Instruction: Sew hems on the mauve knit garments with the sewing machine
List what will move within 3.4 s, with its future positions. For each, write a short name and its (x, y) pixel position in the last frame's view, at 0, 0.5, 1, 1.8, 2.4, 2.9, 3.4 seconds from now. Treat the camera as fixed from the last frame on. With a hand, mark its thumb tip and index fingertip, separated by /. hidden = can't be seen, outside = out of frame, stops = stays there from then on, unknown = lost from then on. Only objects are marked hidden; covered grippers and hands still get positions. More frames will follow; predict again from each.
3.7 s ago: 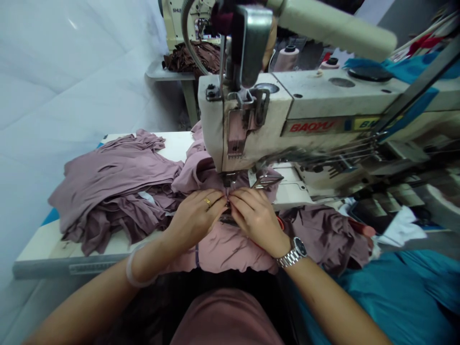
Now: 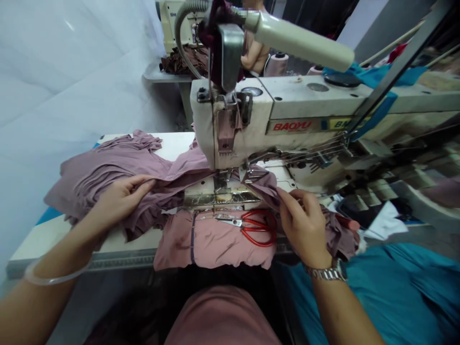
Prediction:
left hand: (154, 184)/(157, 182) (163, 189)/(164, 188) (129, 182)/(122, 191) (207, 207)/(215, 197) (211, 209)/(221, 194) stops
right hand: (284, 203)/(277, 190) (266, 187)/(266, 182) (317, 200)/(306, 198) (239, 212)/(229, 196) (236, 212)/(228, 194) (232, 212)/(224, 195) (229, 212)/(223, 194)

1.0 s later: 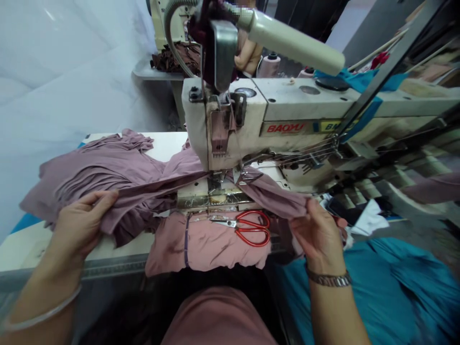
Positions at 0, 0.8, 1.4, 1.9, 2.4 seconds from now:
left hand: (117, 185)/(110, 194) (201, 209)/(209, 198) (205, 211)/(215, 195) stops
right hand: (309, 199)/(299, 198) (233, 213)/(224, 197) (231, 214)/(222, 195) (227, 214)/(218, 196) (223, 213)/(217, 195)

